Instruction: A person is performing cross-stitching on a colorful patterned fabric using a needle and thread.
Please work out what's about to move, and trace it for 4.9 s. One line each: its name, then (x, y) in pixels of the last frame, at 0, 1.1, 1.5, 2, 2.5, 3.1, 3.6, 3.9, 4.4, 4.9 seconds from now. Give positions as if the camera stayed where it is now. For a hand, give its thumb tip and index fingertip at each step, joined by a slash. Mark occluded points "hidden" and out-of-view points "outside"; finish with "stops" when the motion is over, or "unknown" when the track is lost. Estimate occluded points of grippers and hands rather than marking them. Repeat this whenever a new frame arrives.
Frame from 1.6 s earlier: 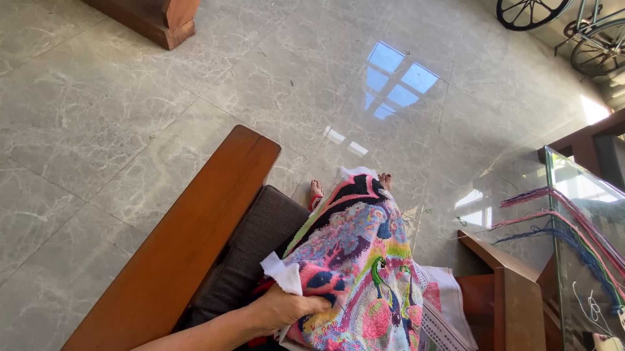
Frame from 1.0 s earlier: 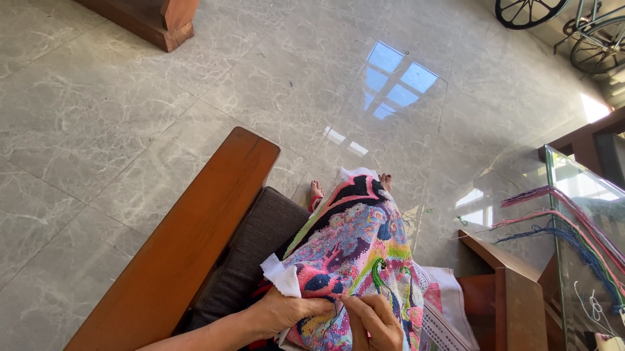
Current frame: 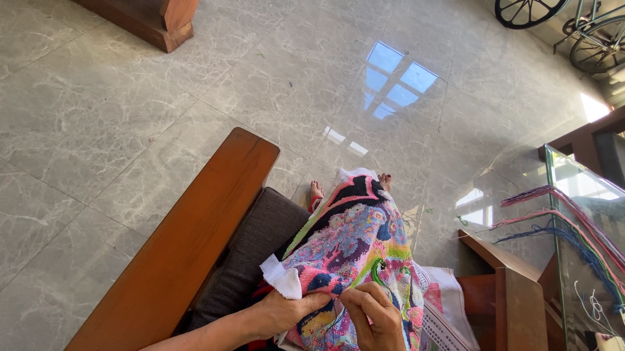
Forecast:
needle with dark blue thread: (336, 295) (382, 255) (406, 234) (341, 295) (337, 293) stops
left hand: (334, 292)/(314, 302) (335, 311)/(320, 304) (336, 306)/(344, 288) (336, 297)/(340, 287) (337, 299)/(339, 290) (339, 304)/(337, 296) (336, 299)/(336, 298) (336, 289)/(329, 296) (332, 294)/(329, 299) (332, 298)/(335, 296)
right hand: (344, 298)/(342, 297) (334, 299)/(330, 297) (435, 241)/(421, 266) (348, 303)/(344, 294) (342, 300)/(341, 291) (345, 304)/(341, 294) (343, 301)/(340, 298) (340, 300)/(339, 296) (339, 301)/(337, 295) (336, 297)/(346, 299)

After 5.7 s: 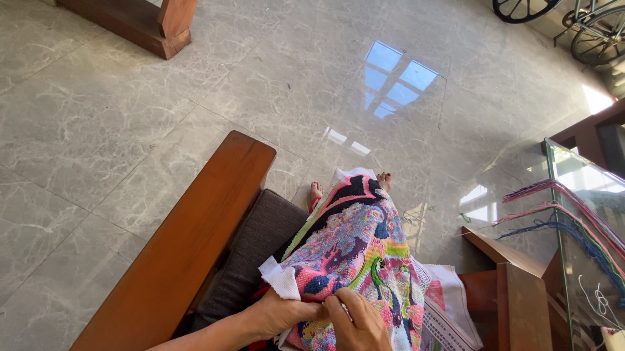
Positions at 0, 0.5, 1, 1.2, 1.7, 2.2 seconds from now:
needle with dark blue thread: (323, 303) (334, 301) (345, 299) (338, 297) stops
left hand: (339, 309)/(332, 303) (333, 305)/(339, 289) (337, 305)/(345, 291) (338, 303)/(342, 295) (338, 306)/(341, 295) (337, 307)/(336, 302)

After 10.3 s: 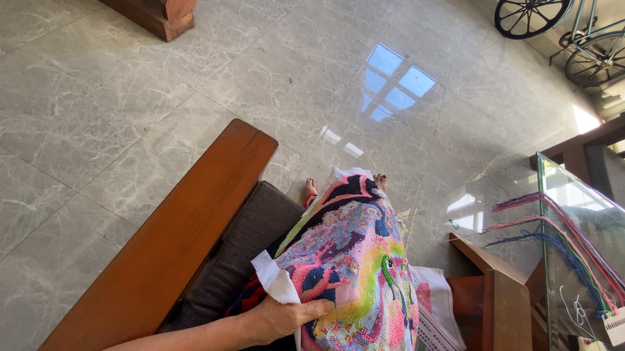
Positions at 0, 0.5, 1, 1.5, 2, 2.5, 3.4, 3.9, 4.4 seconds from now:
needle with dark blue thread: hidden hidden hidden (319, 291) (330, 289) (365, 267) (384, 264) (424, 268) (432, 267)
left hand: (335, 302)/(338, 271) (338, 302)/(342, 281) (323, 282)/(326, 274) (323, 288)/(305, 300) (327, 291)/(330, 271) (308, 273)/(315, 257) (317, 278)/(318, 265) (321, 286)/(322, 258) (317, 284)/(314, 258)

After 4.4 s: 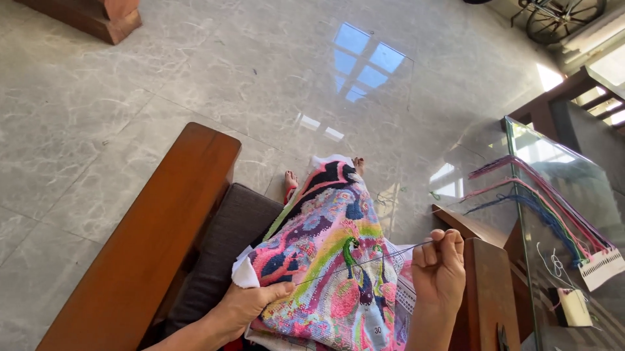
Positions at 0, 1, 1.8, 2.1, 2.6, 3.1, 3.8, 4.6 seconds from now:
needle with dark blue thread: (410, 248) (313, 286) (306, 289) (305, 289) (302, 293) (300, 291) (298, 282) (295, 281)
left hand: (296, 284)/(292, 257) (298, 294)/(301, 284) (300, 292)/(302, 278) (300, 291)/(302, 283) (301, 293)/(305, 278) (297, 294)/(304, 280) (299, 301)/(303, 286) (299, 294)/(302, 277)
right hand: (449, 235)/(448, 236) (327, 297)/(316, 293) (310, 297)/(307, 291) (311, 297)/(306, 291) (315, 293)/(305, 291) (318, 291)/(303, 288) (317, 283)/(307, 294) (302, 282)/(304, 296)

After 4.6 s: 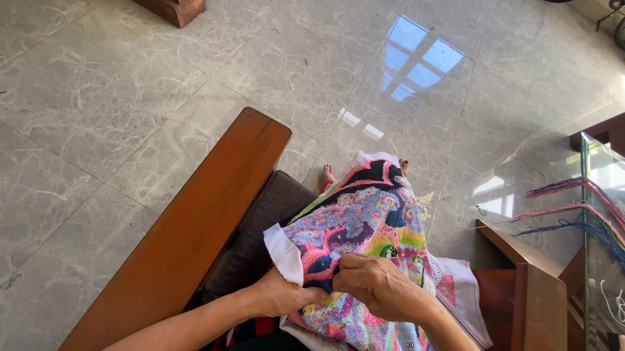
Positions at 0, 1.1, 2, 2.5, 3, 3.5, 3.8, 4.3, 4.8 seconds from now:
needle with dark blue thread: (332, 279) (345, 282) hidden hidden hidden (350, 301) (342, 298) (340, 299) (338, 302)
left hand: (333, 292)/(337, 275) (333, 287)/(339, 281) (336, 288)/(342, 267) (334, 283)/(334, 265) (337, 305)/(340, 280) (334, 300)/(335, 291) (337, 300)/(341, 280) (337, 300)/(342, 275) (338, 300)/(338, 284)
right hand: (340, 281)/(339, 295) (352, 296)/(350, 272) unknown

